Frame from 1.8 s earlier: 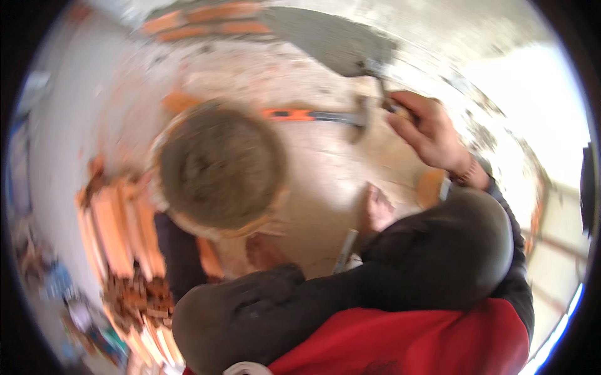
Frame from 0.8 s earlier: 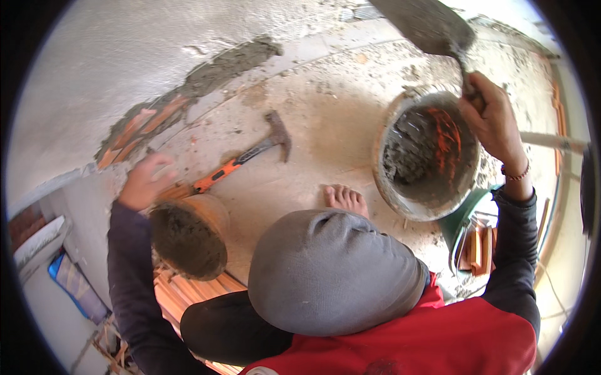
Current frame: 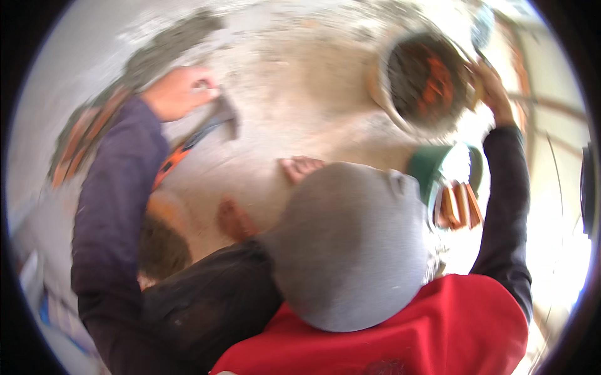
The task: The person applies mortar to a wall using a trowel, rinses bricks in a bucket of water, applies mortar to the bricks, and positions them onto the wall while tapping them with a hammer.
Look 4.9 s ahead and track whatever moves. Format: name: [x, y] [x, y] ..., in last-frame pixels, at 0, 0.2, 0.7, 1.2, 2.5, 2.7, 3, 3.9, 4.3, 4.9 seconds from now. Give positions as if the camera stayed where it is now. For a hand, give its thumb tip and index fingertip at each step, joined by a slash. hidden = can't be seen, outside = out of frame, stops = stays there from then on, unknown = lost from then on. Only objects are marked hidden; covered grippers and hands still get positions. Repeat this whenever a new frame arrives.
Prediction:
wooden-handled trowel: [481, 39] [508, 78] [541, 168] [519, 206] [507, 226] [506, 245] [504, 254] [500, 249] stops
mortar-stained bucket, partly empty: [424, 82] [437, 71] stops
pair of terracotta brick strips: [468, 204] [468, 204] [468, 204] [468, 204] [455, 204] [472, 210] [483, 194] [473, 156] stops
left hand: [214, 93]/[212, 89] [280, 73]/[276, 70] [435, 164]/[437, 155] [432, 177]/[443, 175] [455, 179]/[461, 186] [473, 187]/[478, 188] [489, 175]/[491, 172] [451, 191]/[461, 203] [433, 201]/[458, 208] [434, 199]/[454, 210]
right hand: [472, 63]/[468, 59] [495, 79]/[493, 78] [523, 189]/[526, 189] [502, 219]/[502, 220] [492, 235]/[492, 237] [492, 248]/[491, 250] [489, 256]/[490, 257] [487, 253]/[487, 252] stops

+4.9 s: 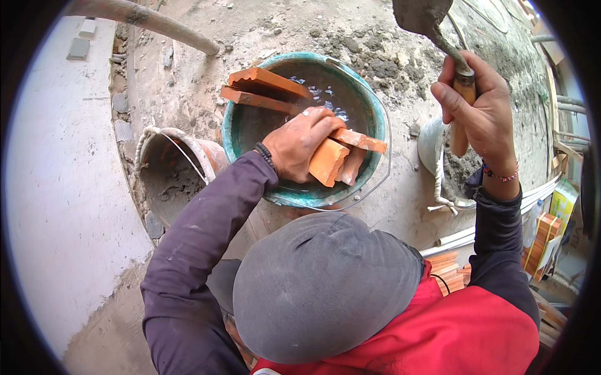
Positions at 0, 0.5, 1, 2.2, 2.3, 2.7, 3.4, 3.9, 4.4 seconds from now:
wooden-handled trowel: [430, 28] [431, 32] [441, 28] [449, 18] [448, 16] outside [190, 25] [154, 163] [177, 176]
bunch of three terracotta brick strips: [338, 154] [340, 138] [304, 80] [263, 129] [262, 130] [260, 135] stops
single ribbed terracotta brick strip: hidden hidden hidden hidden hidden hidden [173, 196] [192, 307] [202, 278]
left hand: [324, 160]/[346, 121] [336, 153]/[341, 109] [319, 132]/[311, 34] [311, 135]/[315, 116] [310, 137]/[315, 119] [320, 135]/[319, 117] [182, 238]/[157, 200] [187, 310]/[190, 291] [182, 290]/[198, 261]
right hand: [432, 87]/[436, 67] [431, 89]/[436, 73] [440, 86]/[446, 74] [448, 85]/[450, 64] [446, 84]/[448, 63] [432, 70]/[432, 52] [247, 37]/[254, 28] [161, 151]/[162, 143] [190, 167]/[188, 157]

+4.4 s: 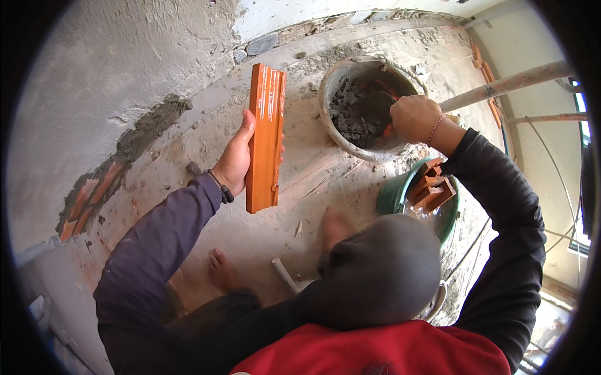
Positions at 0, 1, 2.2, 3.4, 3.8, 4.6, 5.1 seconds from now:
wooden-handled trowel: [380, 107] [372, 129] [361, 106] [369, 119] [374, 130] [351, 123] [394, 90]
single ribbed terracotta brick strip: [266, 138] [299, 120] [248, 124] [297, 116] [294, 115] [262, 126] [264, 104]
left hand: [243, 105]/[281, 126] [282, 87]/[318, 107] [221, 70]/[279, 82] [276, 83]/[312, 96] [272, 83]/[309, 96] [235, 74]/[279, 73] [238, 67]/[271, 69]
right hand: [401, 129]/[404, 125] [399, 138]/[410, 149] [382, 144]/[387, 129] [391, 136]/[400, 138] [406, 145]/[416, 156] [377, 156]/[379, 145] [423, 123]/[428, 120]

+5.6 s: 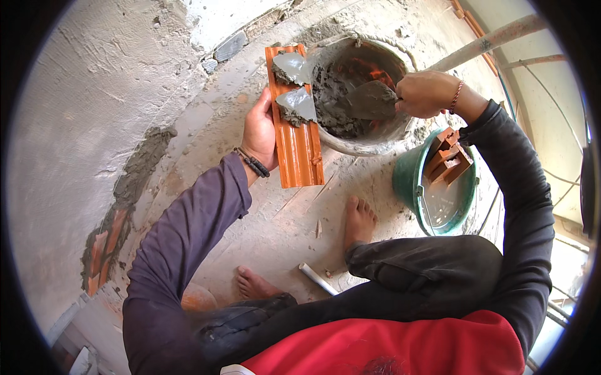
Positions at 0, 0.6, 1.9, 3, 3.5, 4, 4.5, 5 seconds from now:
wooden-handled trowel: [380, 99] [376, 114] [359, 126] [375, 115] [374, 71] [346, 113] [341, 86] [334, 130]
single ribbed terracotta brick strip: [295, 116] [297, 116] [223, 109] [294, 112] [272, 102] [234, 118] [194, 115] [200, 125]
left hand: [265, 86]/[297, 85] [268, 86]/[298, 85] [174, 73]/[220, 47] [263, 77]/[302, 79] [233, 66]/[276, 61] [178, 66]/[241, 40] [137, 85]/[188, 57] [140, 96]/[187, 64]
right hand: [404, 105]/[419, 105] [400, 115]/[417, 119] [391, 145]/[380, 131] [405, 113]/[422, 118] [426, 131]/[417, 122] [376, 141]/[369, 124] [386, 123]/[368, 103] [374, 150]/[359, 135]

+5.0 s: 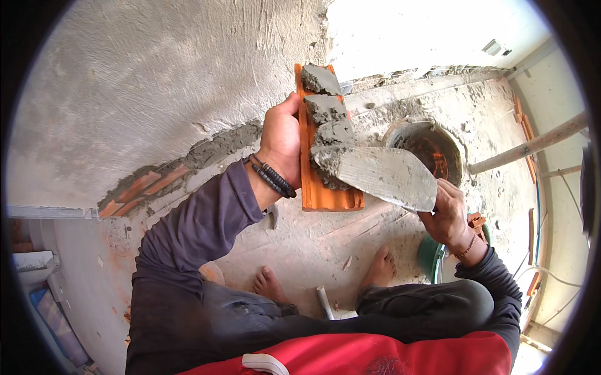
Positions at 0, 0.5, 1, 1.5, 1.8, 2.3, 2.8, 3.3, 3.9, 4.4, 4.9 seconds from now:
wooden-handled trowel: [404, 182] [411, 170] [411, 143] [412, 149] [451, 151] [448, 176] [427, 191] stops
single ribbed terracotta brick strip: [327, 138] [313, 129] [297, 144] [261, 175] [251, 198] [228, 191] [201, 168] [211, 176] [228, 153] [228, 146] [227, 145]
left hand: [298, 93]/[335, 93] [286, 87]/[327, 84] [270, 103]/[305, 94] [225, 146]/[269, 136] [223, 187]/[250, 172] [203, 190]/[218, 176] [182, 168]/[190, 163] [194, 175]/[204, 172] [215, 155]/[220, 154] [216, 147]/[218, 149] [213, 145]/[216, 151]
right hand: [423, 205]/[419, 190] [415, 190]/[419, 178] [414, 169]/[417, 155] [427, 172]/[428, 163] [471, 180]/[476, 177] [466, 191]/[468, 180] [370, 145]/[370, 140] [253, 183]/[256, 174] [261, 138]/[265, 146] [262, 126]/[267, 139] [259, 130]/[268, 141]

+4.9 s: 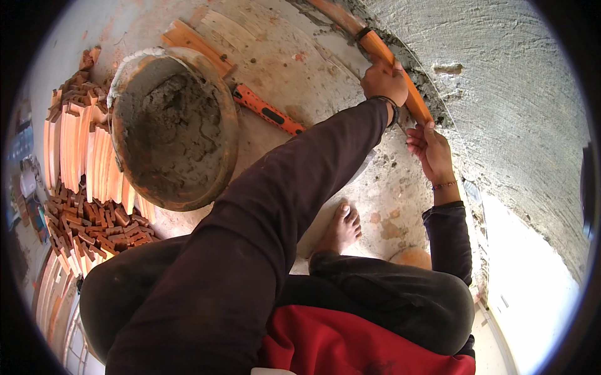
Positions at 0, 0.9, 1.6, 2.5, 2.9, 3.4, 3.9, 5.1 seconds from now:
orange and black claw hammer: [296, 128] [296, 128] [287, 123] [399, 180] [417, 173] [418, 173] [417, 169] [411, 176]
left hand: [400, 62]/[385, 61] [398, 64]/[375, 57] [393, 62]/[384, 72] [400, 62]/[387, 67] [398, 59]/[396, 66] [397, 57]/[396, 66] [393, 54]/[396, 67] [391, 55]/[388, 64]
right hand: [430, 121]/[415, 127] [428, 121]/[414, 127] [334, 173]/[325, 161] [393, 260]/[401, 245] [403, 251]/[412, 238] [402, 253]/[411, 240] [405, 252]/[413, 238] [401, 256]/[411, 245]

